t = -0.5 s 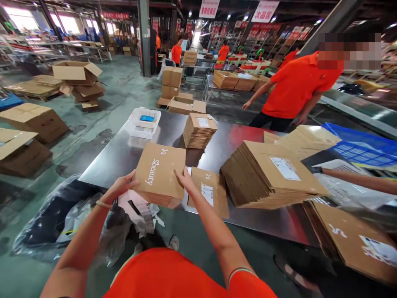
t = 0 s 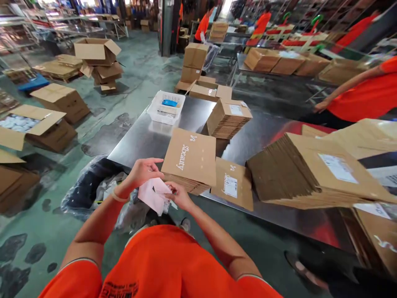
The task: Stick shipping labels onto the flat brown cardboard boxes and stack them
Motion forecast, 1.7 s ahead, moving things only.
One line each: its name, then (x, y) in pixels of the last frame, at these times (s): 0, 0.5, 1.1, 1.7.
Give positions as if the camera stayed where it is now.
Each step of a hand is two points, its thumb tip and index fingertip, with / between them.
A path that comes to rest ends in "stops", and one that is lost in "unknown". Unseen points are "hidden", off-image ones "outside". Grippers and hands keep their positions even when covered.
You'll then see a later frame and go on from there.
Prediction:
strip of shipping labels on pinkish backing: (155, 195) (171, 200) (183, 189) (165, 183)
white shipping label: hidden (171, 190) (189, 161) (187, 161)
left hand: (162, 172)/(162, 161) (171, 195)/(169, 179) (190, 195)/(186, 191) (165, 173)/(161, 166)
right hand: (162, 197)/(162, 184) (175, 190)/(175, 186) (197, 149)/(198, 152) (197, 153)/(207, 146)

